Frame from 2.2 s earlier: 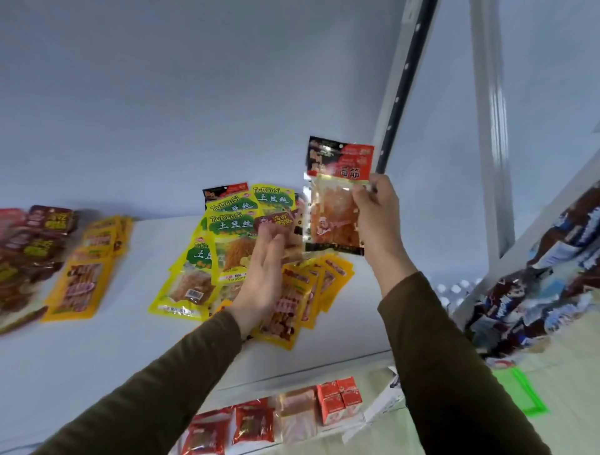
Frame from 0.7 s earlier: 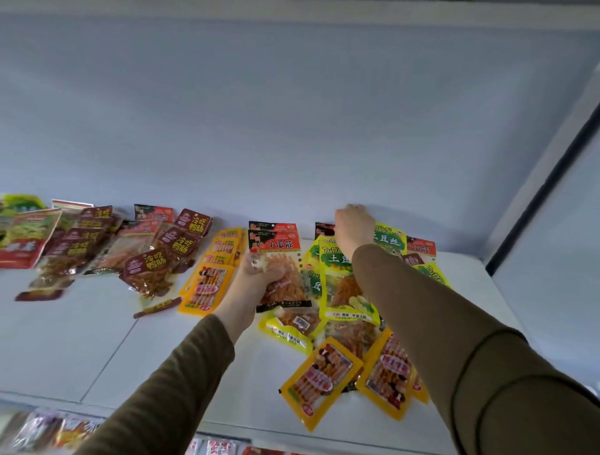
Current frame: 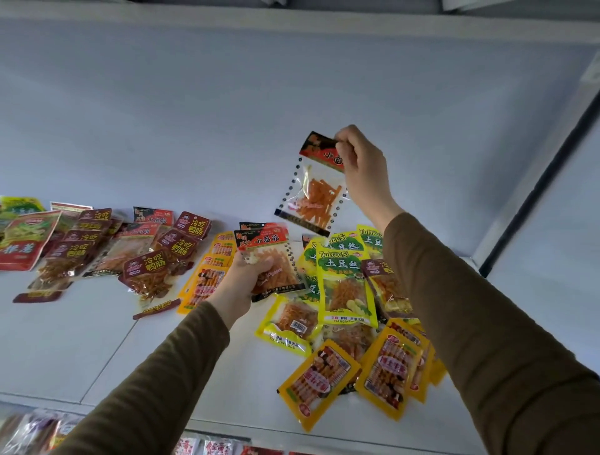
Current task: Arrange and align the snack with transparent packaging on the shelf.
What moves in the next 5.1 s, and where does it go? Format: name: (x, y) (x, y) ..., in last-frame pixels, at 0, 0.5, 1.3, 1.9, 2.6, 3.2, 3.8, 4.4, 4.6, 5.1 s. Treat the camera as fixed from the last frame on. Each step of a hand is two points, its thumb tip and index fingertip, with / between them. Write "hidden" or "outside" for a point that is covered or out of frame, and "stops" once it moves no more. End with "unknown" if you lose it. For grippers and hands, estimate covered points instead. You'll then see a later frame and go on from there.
bunch of clear snack packets with red-black tops: (269, 261) (286, 269) (238, 295) (273, 321) (313, 328) (327, 282) (330, 254) (170, 291) (101, 299) (62, 255)
left hand: (275, 259)/(264, 251) (261, 235)/(288, 255) (243, 294)/(238, 271) (279, 320)/(267, 294) (319, 327)/(302, 297) (334, 281)/(314, 257) (314, 260)/(305, 238) (159, 289)/(153, 268) (84, 290)/(87, 272) (47, 250)/(56, 242)
right hand: (342, 142)/(336, 149) (303, 231)/(301, 239) (360, 282)/(356, 274) (317, 323)/(327, 278) (419, 259)/(415, 249) (437, 218)/(436, 218) (352, 231)/(349, 223) (176, 279)/(195, 258) (104, 282)/(115, 277) (62, 240)/(96, 234)

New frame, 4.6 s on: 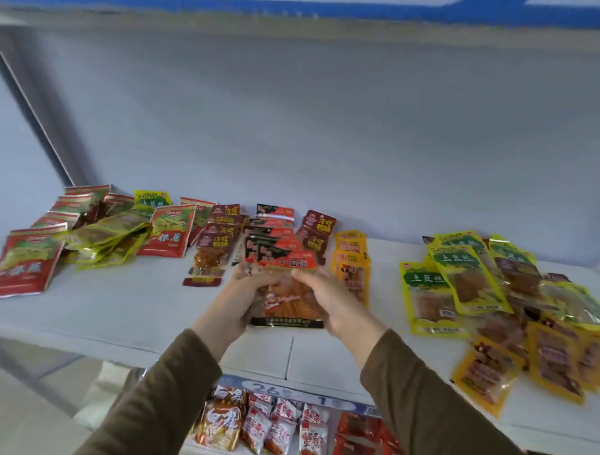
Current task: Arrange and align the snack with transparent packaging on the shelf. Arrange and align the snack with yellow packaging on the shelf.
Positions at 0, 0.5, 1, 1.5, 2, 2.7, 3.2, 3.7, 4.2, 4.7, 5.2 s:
bunch of clear snack packets with red-black tops: (284, 286) (228, 245) (256, 259) (251, 276) (248, 285) stops
bunch of yellow-green potato snack packets: (469, 279) (469, 279) (469, 279) (469, 279) (469, 279) (469, 279) (469, 279) (469, 279) (465, 276) (510, 253) (444, 262)
left hand: (287, 277)/(274, 261) (226, 240)/(223, 233) (253, 255)/(249, 241) (251, 263)/(238, 235) (245, 263)/(228, 220) (279, 262)/(281, 229) (409, 311)/(406, 269) (454, 311)/(445, 269) (441, 312)/(404, 254) (435, 267)/(394, 240) (451, 263)/(451, 266)
right hand: (290, 271)/(291, 267) (237, 232)/(250, 228) (263, 256)/(276, 242) (250, 267)/(270, 245) (255, 268)/(280, 240) (297, 286)/(313, 264) (421, 317)/(428, 289) (480, 309)/(482, 281) (466, 294)/(489, 249) (521, 253)/(535, 228) (470, 265)/(473, 236)

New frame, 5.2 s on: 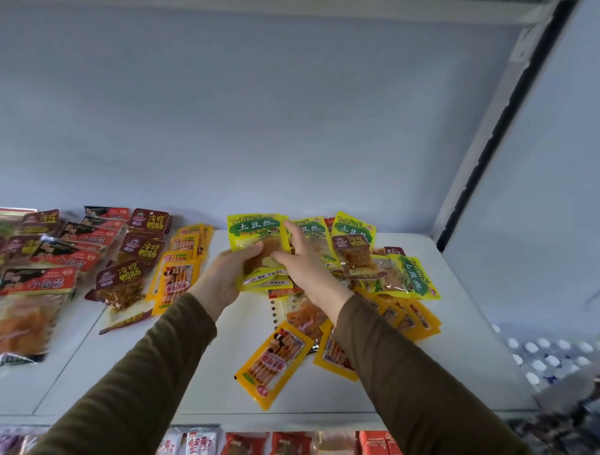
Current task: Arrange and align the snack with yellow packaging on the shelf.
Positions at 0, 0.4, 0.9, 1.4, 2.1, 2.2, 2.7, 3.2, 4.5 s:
bunch of yellow-green potato snack packets: (260, 249) (266, 246) (239, 212) (271, 226) (254, 225) (254, 225) (265, 223) (281, 230) (273, 225)
left hand: (264, 249)/(270, 252) (271, 242)/(271, 249) (237, 209)/(244, 207) (280, 211)/(286, 216) (256, 220)/(262, 218) (256, 220)/(263, 218) (267, 214)/(272, 212) (284, 226)/(290, 221) (276, 220)/(281, 216)
right hand: (276, 250)/(287, 218) (311, 241)/(332, 217) (318, 193)/(312, 197) (282, 209)/(287, 213) (350, 236)/(356, 238) (345, 232)/(347, 229) (432, 228)/(436, 219) (402, 277)/(440, 270) (423, 167)/(411, 166)

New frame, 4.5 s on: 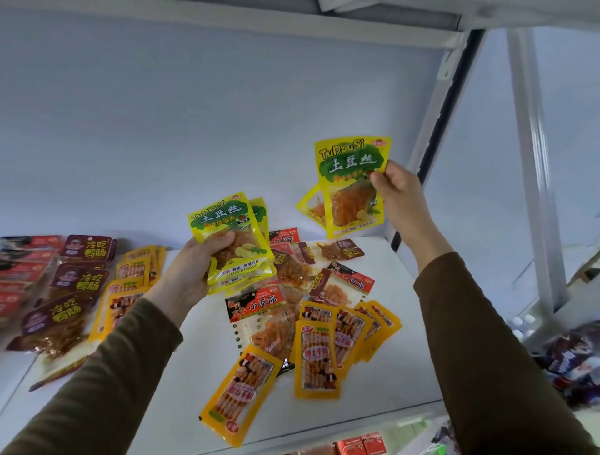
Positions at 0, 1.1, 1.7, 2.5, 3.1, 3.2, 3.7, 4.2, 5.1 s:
bunch of yellow-green potato snack packets: (232, 242) (146, 237) (198, 272) (191, 288) stops
bunch of orange-yellow snack stick packets: (333, 347) (333, 347) (333, 347) (333, 347) (333, 347) (333, 347) (326, 338) (352, 347) (375, 329)
left hand: (236, 237)/(240, 232) (147, 240)/(155, 238) (196, 255)/(162, 256) (200, 273)/(173, 246) (277, 372)/(288, 313) (279, 383)/(285, 314) (273, 348)/(270, 332) (336, 338)/(326, 287) (365, 337)/(341, 284)
right hand: (374, 176)/(363, 176) (189, 216)/(198, 228) (205, 254)/(236, 242) (217, 258)/(228, 235) (316, 322)/(313, 294) (313, 345)/(317, 294) (317, 335)/(322, 298) (363, 344)/(392, 307) (380, 330)/(418, 294)

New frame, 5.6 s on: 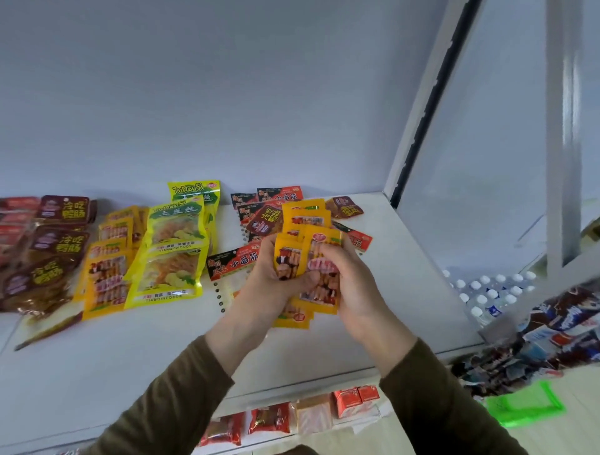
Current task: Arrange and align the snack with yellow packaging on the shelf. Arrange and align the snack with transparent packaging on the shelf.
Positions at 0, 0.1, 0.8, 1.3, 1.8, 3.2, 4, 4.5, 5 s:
bunch of orange-yellow snack stick packets: (305, 265) (274, 258) (208, 240) (252, 220) stops
clear snack packet with red-black top: (232, 272) (232, 272) (285, 295) (312, 301) (312, 301) (325, 307) (305, 293) (298, 287) (298, 287)
maroon duck snack packet: (266, 221) (266, 221) (266, 221) (266, 221) (266, 221) (343, 235) (321, 231) (364, 203) (297, 203)
maroon duck snack packet: (342, 207) (342, 207) (342, 207) (342, 207) (342, 207) (342, 207) (342, 207) (363, 211) (381, 214)
left hand: (319, 275)/(300, 241) (286, 262)/(268, 230) (221, 241)/(195, 220) (267, 224)/(240, 203) (241, 221)/(243, 218) (327, 304)/(299, 238) (292, 274)/(291, 258) (322, 229)/(297, 194) (306, 196)/(304, 192)
right hand: (317, 242)/(313, 228) (294, 217)/(289, 210) (257, 268)/(270, 224) (281, 199)/(298, 182) (254, 219)/(254, 222) (337, 252)/(363, 225) (327, 251)/(337, 246) (373, 201)/(368, 194) (391, 203)/(412, 196)

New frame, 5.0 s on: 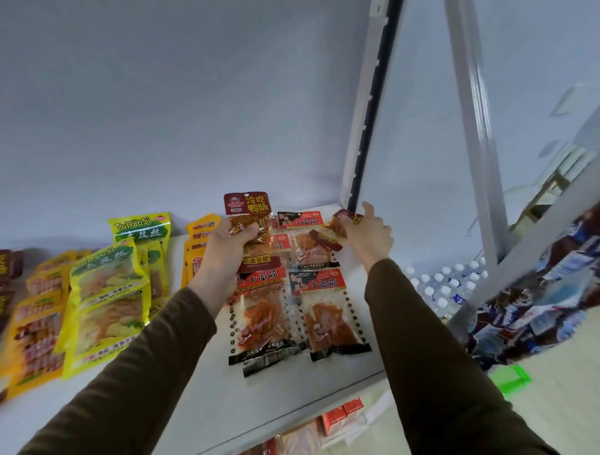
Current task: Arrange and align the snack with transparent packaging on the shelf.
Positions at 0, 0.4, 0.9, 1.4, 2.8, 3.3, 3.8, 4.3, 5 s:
maroon duck snack packet: (250, 228) (241, 235) (238, 232) (132, 277) (159, 228) outside outside outside outside
maroon duck snack packet: (339, 225) (350, 218) (272, 228) (183, 277) (222, 239) outside outside outside outside
left hand: (258, 221)/(256, 216) (247, 225)/(249, 221) (254, 218)/(270, 225) (185, 275)/(178, 257) (225, 238)/(229, 234) outside outside outside outside
right hand: (345, 215)/(365, 206) (345, 220)/(357, 203) (272, 219)/(288, 187) (244, 315)/(259, 261) (229, 225)/(237, 220) outside outside outside outside

